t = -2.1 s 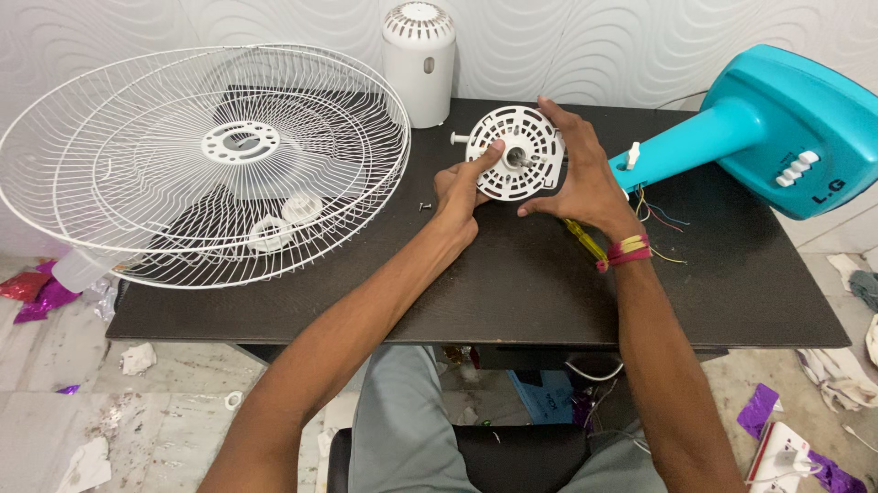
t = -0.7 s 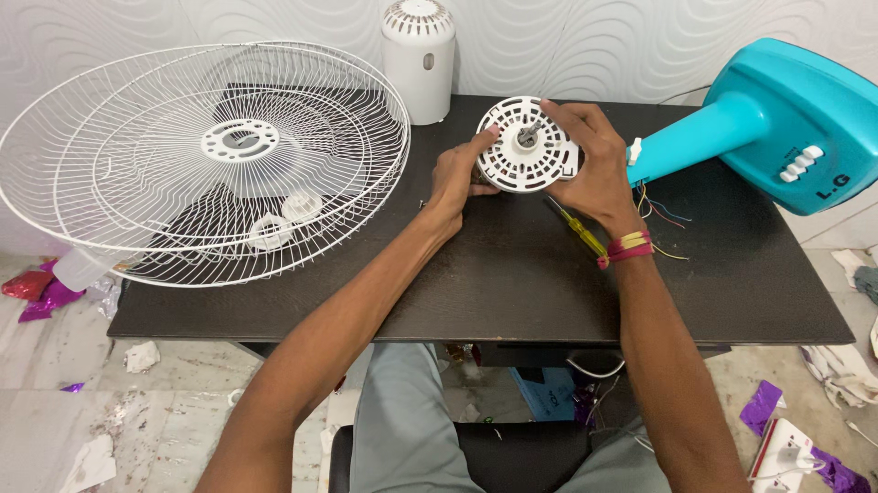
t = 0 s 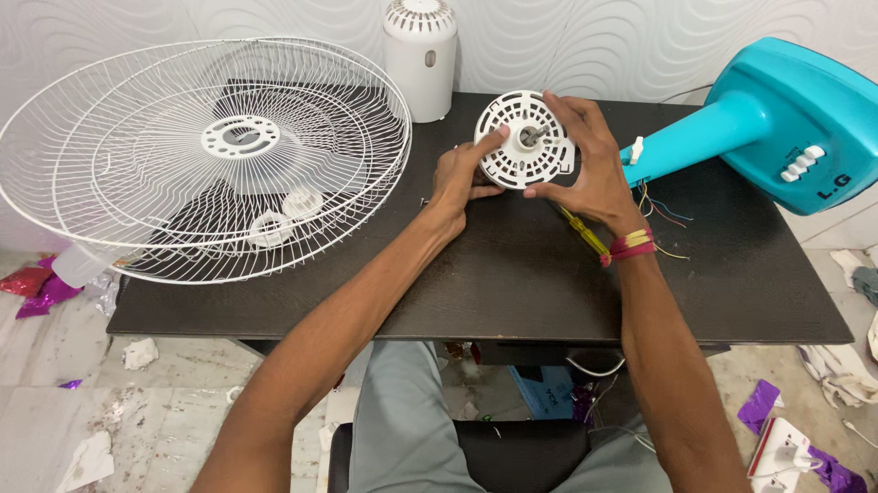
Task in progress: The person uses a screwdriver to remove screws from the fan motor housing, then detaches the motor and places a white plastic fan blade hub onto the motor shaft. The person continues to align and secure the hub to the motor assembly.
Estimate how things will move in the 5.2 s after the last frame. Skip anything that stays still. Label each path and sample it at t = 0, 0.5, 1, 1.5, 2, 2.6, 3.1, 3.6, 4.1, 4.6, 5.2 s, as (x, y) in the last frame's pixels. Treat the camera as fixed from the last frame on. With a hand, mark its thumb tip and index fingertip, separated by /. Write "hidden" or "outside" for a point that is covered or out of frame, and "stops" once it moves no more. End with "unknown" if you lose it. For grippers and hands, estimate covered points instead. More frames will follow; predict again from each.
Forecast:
fan motor with round white slotted cover: (523, 140) (522, 143) (521, 145) (520, 144) (522, 145) (524, 146) (520, 138) (497, 123) stops
small metal screw: (424, 200) (424, 200) (424, 200) (424, 200) (424, 200) (424, 200) (424, 200) hidden hidden hidden (549, 138)
left hand: (498, 136)/(498, 157) (507, 158)/(495, 154) (508, 163)/(498, 154) (506, 162)/(497, 151) (507, 164)/(499, 153) (509, 166)/(502, 154) (506, 153)/(499, 146) (483, 133)/(479, 141) (490, 141)/(484, 143) (485, 140)/(479, 141) (489, 143)/(475, 137)
right hand: (518, 204)/(543, 95) (517, 208)/(542, 99) (520, 209)/(541, 101) (520, 209)/(542, 101) (523, 209)/(542, 102) (528, 207)/(544, 103) (527, 192)/(547, 100) (495, 237)/(486, 207) (453, 227)/(445, 211) (476, 220)/(475, 211) (551, 139)/(551, 137)

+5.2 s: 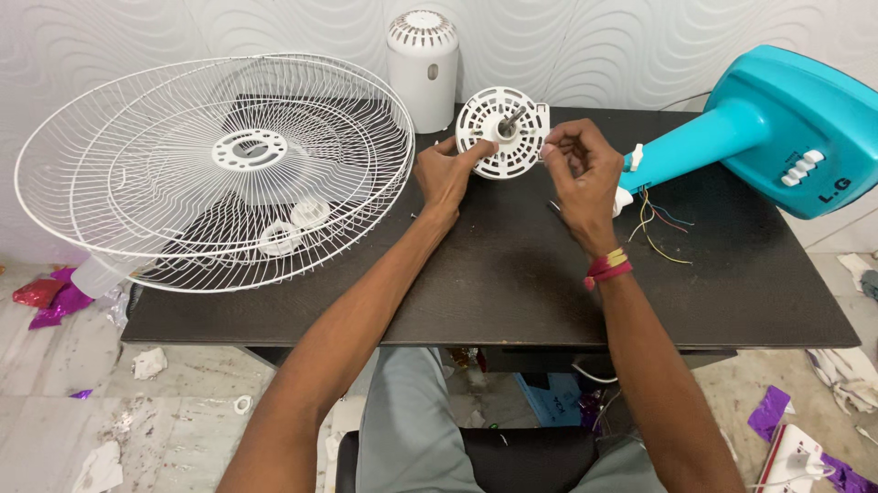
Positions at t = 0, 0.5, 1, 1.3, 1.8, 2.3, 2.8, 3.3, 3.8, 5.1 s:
small metal screw: (546, 145) (516, 120) (483, 125) (476, 131) (478, 135) (475, 135) (479, 135) hidden hidden hidden
left hand: (488, 151)/(475, 145) (493, 155)/(464, 136) (488, 145)/(463, 133) (490, 146)/(461, 131) (493, 153)/(458, 128) (488, 154)/(455, 128) (489, 154)/(453, 123) stops
right hand: (548, 147)/(548, 144) (525, 125)/(527, 115) (487, 130)/(491, 122) (481, 135)/(485, 128) (488, 137)/(488, 130) (480, 139)/(484, 128) (487, 137)/(489, 127) (486, 135)/(490, 125) (483, 128)/(492, 120) (484, 137)/(487, 126)

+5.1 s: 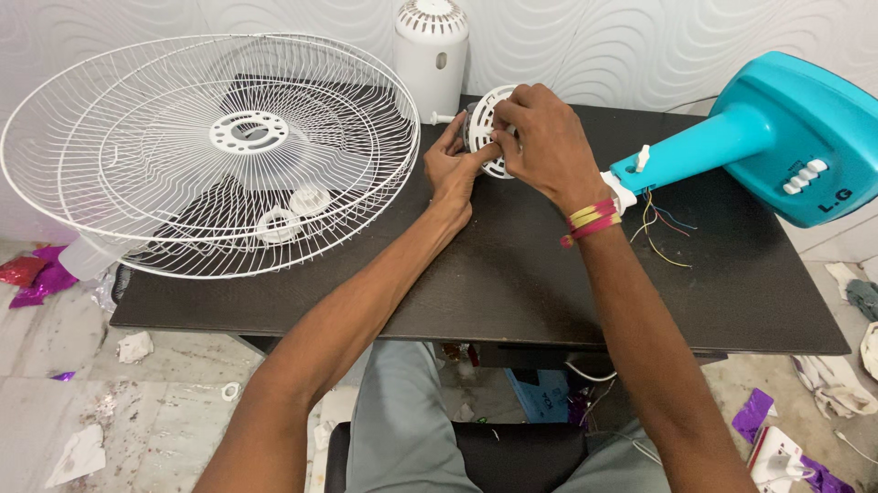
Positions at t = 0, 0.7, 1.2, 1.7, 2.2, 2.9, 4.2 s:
yellow-handled screwdriver: (572, 217) (572, 217) (585, 232) (610, 172) (578, 135) (538, 142) (537, 151)
small metal screw: hidden (478, 127) (475, 124) (480, 131) (484, 136) stops
right hand: (499, 133)/(503, 122) (516, 110)/(523, 98) (582, 258)/(600, 240) (630, 180)/(615, 169) (570, 139)/(584, 125) (539, 153)/(547, 130) (541, 165)/(549, 147)

